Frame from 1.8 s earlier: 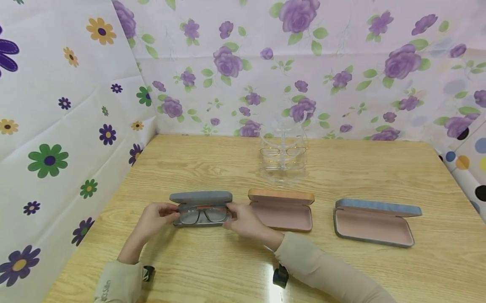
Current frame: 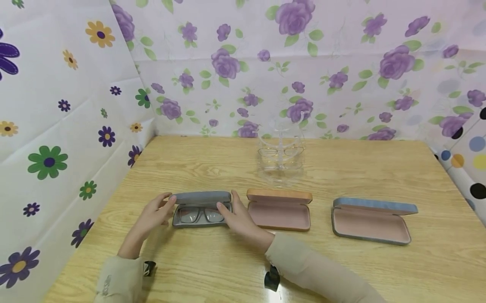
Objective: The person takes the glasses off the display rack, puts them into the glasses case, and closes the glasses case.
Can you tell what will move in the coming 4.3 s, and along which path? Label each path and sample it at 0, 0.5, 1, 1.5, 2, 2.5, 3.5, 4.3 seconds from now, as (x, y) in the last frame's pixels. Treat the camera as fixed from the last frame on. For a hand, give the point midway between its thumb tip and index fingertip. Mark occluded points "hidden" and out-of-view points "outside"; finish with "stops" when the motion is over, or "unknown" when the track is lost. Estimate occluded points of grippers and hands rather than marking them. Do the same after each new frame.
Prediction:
left hand: (173, 193) (177, 192) (177, 191) (178, 192) (176, 195) (177, 197) (176, 202) (175, 207)
right hand: (224, 194) (223, 192) (221, 191) (220, 191) (219, 195) (219, 196) (219, 201) (220, 207)

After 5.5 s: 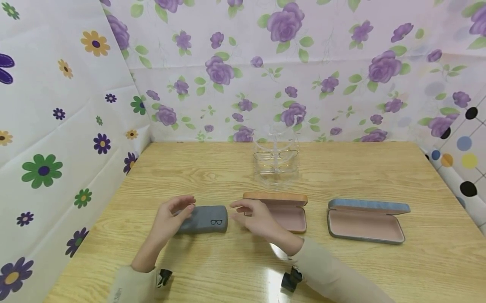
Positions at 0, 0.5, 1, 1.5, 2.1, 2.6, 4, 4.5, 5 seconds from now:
left hand: (193, 201) (203, 196) (212, 188) (220, 178) (227, 169) (231, 161) (248, 147) stops
right hand: (228, 209) (236, 203) (248, 194) (264, 181) (283, 167) (296, 156) (297, 147) stops

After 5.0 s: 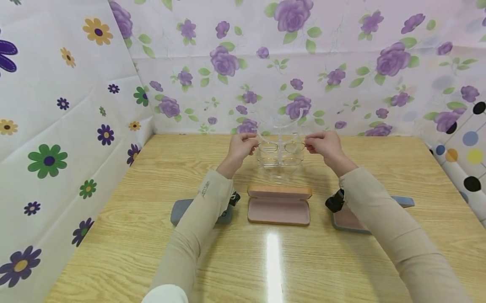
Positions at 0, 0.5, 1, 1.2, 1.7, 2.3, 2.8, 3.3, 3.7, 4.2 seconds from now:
gold wire-framed glasses: (281, 147) (281, 147) (281, 151) (281, 152) (282, 157) (284, 161) (286, 167) (287, 174) (287, 180) (287, 186)
left hand: (254, 139) (253, 139) (252, 142) (252, 143) (253, 146) (253, 150) (255, 153) (253, 158) (254, 164) (253, 170)
right hand: (302, 138) (302, 138) (303, 141) (304, 143) (304, 146) (308, 152) (310, 156) (312, 162) (312, 168) (314, 173)

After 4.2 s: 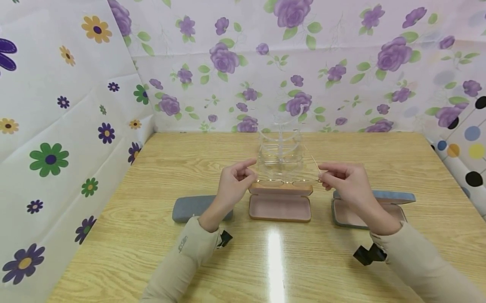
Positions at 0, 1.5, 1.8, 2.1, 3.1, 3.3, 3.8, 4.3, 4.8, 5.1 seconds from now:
right hand: (314, 169) (312, 179) (312, 180) (312, 181) (310, 181) (310, 182) (309, 184) (308, 180) (305, 185) (306, 185)

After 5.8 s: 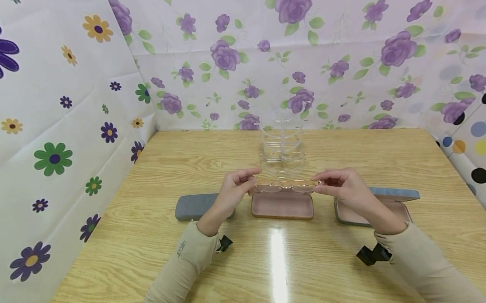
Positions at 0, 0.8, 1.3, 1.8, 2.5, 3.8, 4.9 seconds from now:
gold wire-framed glasses: (286, 188) (287, 189) (287, 189) (288, 190) (289, 189) (287, 197) (286, 202)
left hand: (256, 175) (258, 176) (259, 177) (260, 178) (261, 179) (260, 192) (260, 198)
right hand: (309, 184) (309, 185) (309, 185) (310, 185) (311, 184) (310, 192) (304, 200)

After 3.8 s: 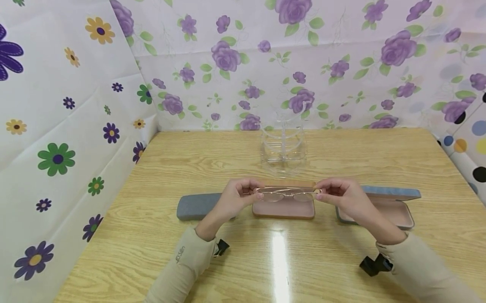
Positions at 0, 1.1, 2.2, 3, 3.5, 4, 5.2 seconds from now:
left hand: (261, 191) (261, 197) (258, 199) (258, 202) (257, 197) (252, 185) (256, 181)
right hand: (310, 191) (305, 199) (302, 202) (302, 202) (305, 200) (310, 189) (298, 182)

